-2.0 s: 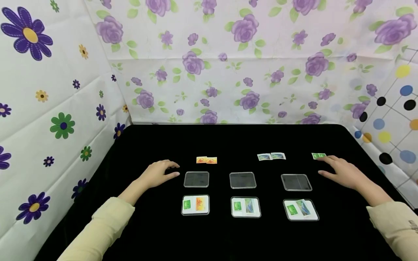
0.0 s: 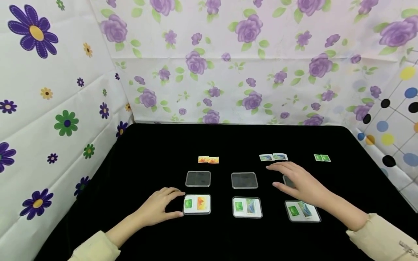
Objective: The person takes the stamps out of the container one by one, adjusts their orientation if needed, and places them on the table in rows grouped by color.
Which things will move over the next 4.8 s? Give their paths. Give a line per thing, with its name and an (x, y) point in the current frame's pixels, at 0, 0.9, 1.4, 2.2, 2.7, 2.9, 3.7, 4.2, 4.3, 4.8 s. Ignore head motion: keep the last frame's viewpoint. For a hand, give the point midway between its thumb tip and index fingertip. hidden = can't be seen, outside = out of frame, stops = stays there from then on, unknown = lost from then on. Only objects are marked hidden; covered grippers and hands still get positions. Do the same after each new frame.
right hand: (266, 175) (234, 191) (224, 193) (201, 200) (192, 199) (191, 199) (188, 201) stops

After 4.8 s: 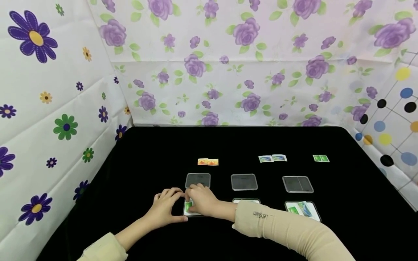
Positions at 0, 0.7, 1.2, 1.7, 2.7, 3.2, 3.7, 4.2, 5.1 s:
small green stamp: (188, 206) (187, 206) (187, 207) (187, 206) (191, 204) (197, 205) (209, 200) (220, 196) (236, 185)
right hand: (186, 206) (185, 205) (186, 204) (186, 203) (190, 200) (195, 202) (207, 197) (218, 193) (233, 182)

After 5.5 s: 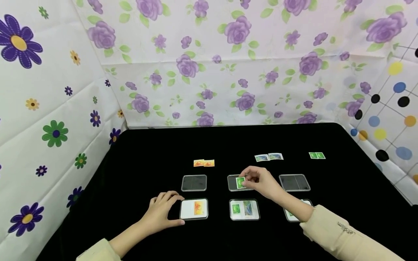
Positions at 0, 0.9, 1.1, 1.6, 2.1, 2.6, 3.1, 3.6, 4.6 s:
small green stamp: (240, 183) (266, 180) (270, 177) (282, 168) (290, 162) (300, 154) (305, 154) stops
right hand: (238, 180) (263, 177) (267, 175) (279, 165) (286, 159) (296, 152) (300, 151) stops

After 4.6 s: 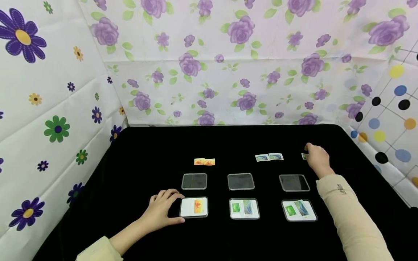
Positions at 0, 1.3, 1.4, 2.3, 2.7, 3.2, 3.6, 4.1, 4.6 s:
right hand: (301, 152) (306, 155) (306, 155) (304, 155) (302, 156) (296, 159) (291, 161) (281, 165) (271, 169)

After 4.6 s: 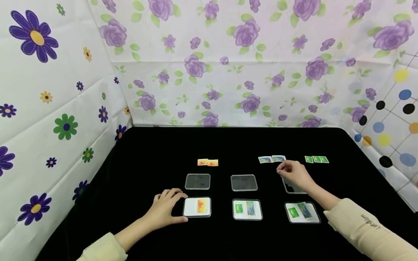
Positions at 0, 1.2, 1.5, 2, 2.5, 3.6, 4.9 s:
right hand: (274, 171) (251, 177) (245, 180) (234, 186) (224, 187) (208, 199) (200, 203)

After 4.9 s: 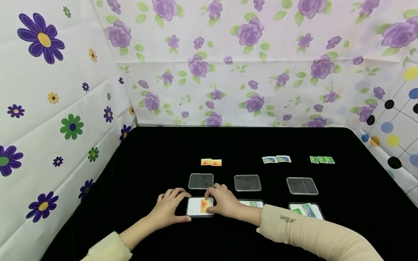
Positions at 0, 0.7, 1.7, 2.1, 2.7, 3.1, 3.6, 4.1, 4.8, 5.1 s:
orange and yellow stamp: (205, 206) (205, 206) (205, 205) (203, 206) (204, 205) (205, 203) (207, 203) (211, 198) (216, 192) (220, 186)
right hand: (203, 203) (204, 204) (204, 203) (202, 202) (202, 199) (203, 196) (208, 199) (211, 195) (217, 187) (219, 181)

